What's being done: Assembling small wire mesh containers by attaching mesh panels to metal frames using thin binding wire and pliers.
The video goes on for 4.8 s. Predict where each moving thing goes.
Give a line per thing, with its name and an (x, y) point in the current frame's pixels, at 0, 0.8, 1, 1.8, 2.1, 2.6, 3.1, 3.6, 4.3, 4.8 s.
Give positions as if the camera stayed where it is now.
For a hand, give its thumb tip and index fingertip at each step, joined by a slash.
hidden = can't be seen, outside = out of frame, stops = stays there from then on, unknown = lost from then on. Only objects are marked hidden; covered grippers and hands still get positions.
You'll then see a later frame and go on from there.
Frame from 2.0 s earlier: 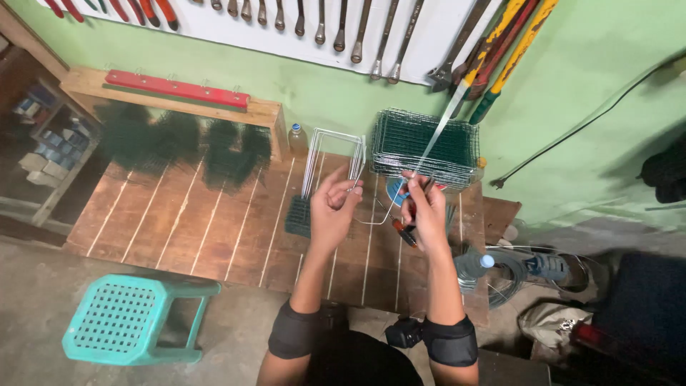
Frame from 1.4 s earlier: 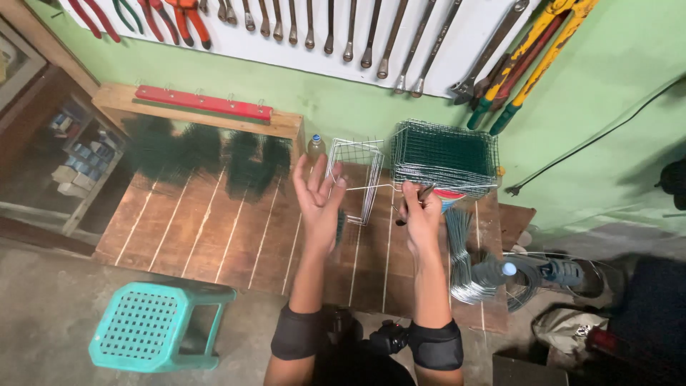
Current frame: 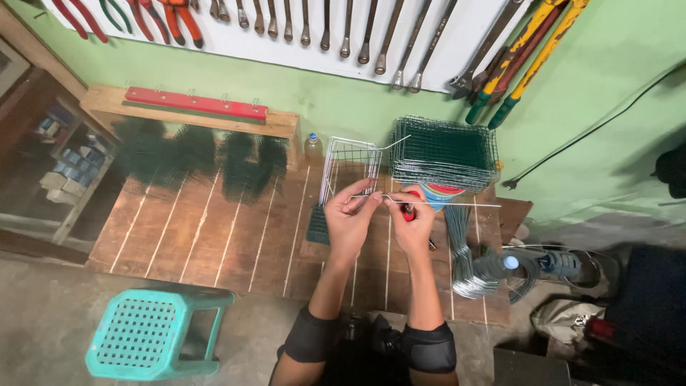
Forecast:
red-handled pliers: (407, 210) (405, 205) (401, 205) hidden hidden hidden hidden hidden (411, 195) (408, 194)
small green wire mesh panel: (352, 175) (354, 174) (352, 177) (352, 175) (351, 175) (350, 175) (351, 175) (354, 188) (363, 198) (362, 189)
right hand: (386, 201)/(389, 196) (387, 193)/(390, 192) (385, 191)/(387, 192) (384, 198)/(371, 207) (382, 197)/(366, 208) (382, 197)/(371, 212) (385, 195)/(377, 215) (380, 196)/(376, 219) (387, 207)/(405, 188) (387, 200)/(401, 198)

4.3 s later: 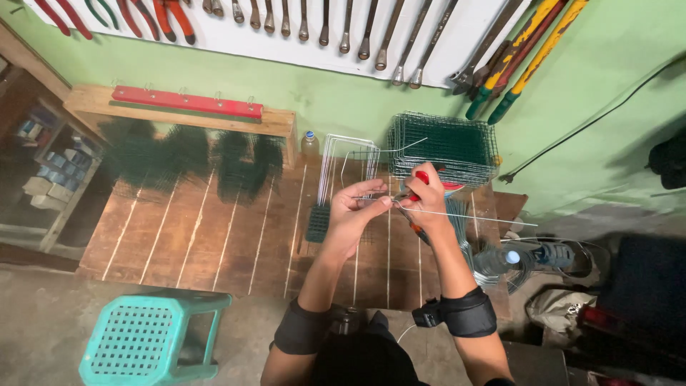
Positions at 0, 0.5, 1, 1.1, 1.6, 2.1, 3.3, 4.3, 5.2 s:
red-handled pliers: (413, 191) (410, 190) (416, 192) (418, 192) (424, 194) (427, 193) (408, 213) stops
small green wire mesh panel: (364, 195) (363, 186) (368, 187) (368, 187) (360, 188) (364, 191) (357, 173) (353, 181) (351, 177)
left hand: (385, 201)/(382, 182) (385, 199)/(379, 181) (383, 203)/(379, 193) (381, 202)/(378, 196) (387, 204)/(382, 179) (391, 206)/(388, 182) (382, 198)/(371, 173) (359, 204)/(359, 175) (355, 190)/(354, 168)
right hand: (389, 204)/(406, 184) (389, 196)/(402, 194) (394, 200)/(392, 211) (391, 201)/(387, 215) (393, 208)/(407, 188) (396, 209)/(413, 191) (390, 209)/(401, 203) (407, 188)/(404, 197) (401, 191)/(397, 195)

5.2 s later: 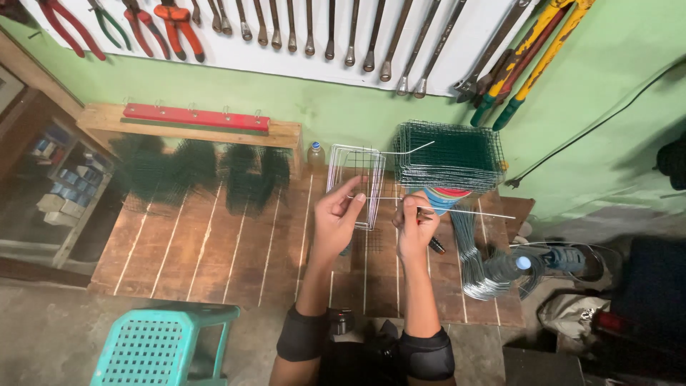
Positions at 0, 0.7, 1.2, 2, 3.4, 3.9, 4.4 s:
red-handled pliers: (416, 216) (419, 217) (421, 216) (418, 218) (415, 217) (413, 217) (402, 224)
left hand: (363, 199)/(361, 178) (363, 201)/(363, 183) (373, 210)/(366, 179) (366, 204)/(362, 180) (378, 207)/(374, 180) (374, 205)/(368, 180) (365, 205)/(350, 180)
right hand: (408, 199)/(404, 204) (409, 201)/(405, 204) (413, 198)/(408, 206) (409, 200)/(404, 212) (405, 198)/(401, 213) (403, 199)/(396, 212) (388, 207)/(385, 213)

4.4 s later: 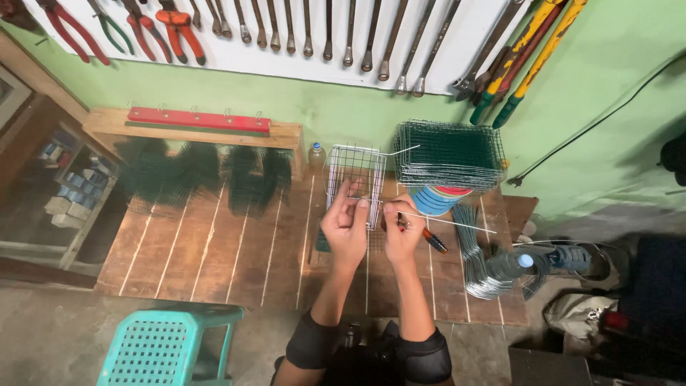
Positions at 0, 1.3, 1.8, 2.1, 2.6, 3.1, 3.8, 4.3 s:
small green wire mesh panel: (356, 180) (356, 181) (354, 181) (353, 180) (353, 180) (355, 181) (354, 181) (346, 190)
left hand: (364, 203)/(348, 179) (372, 206)/(365, 179) (369, 205)/(359, 184) (371, 202)/(361, 184) (370, 203)/(360, 185) (370, 201)/(364, 183) (372, 204)/(364, 182) (353, 195)/(344, 173)

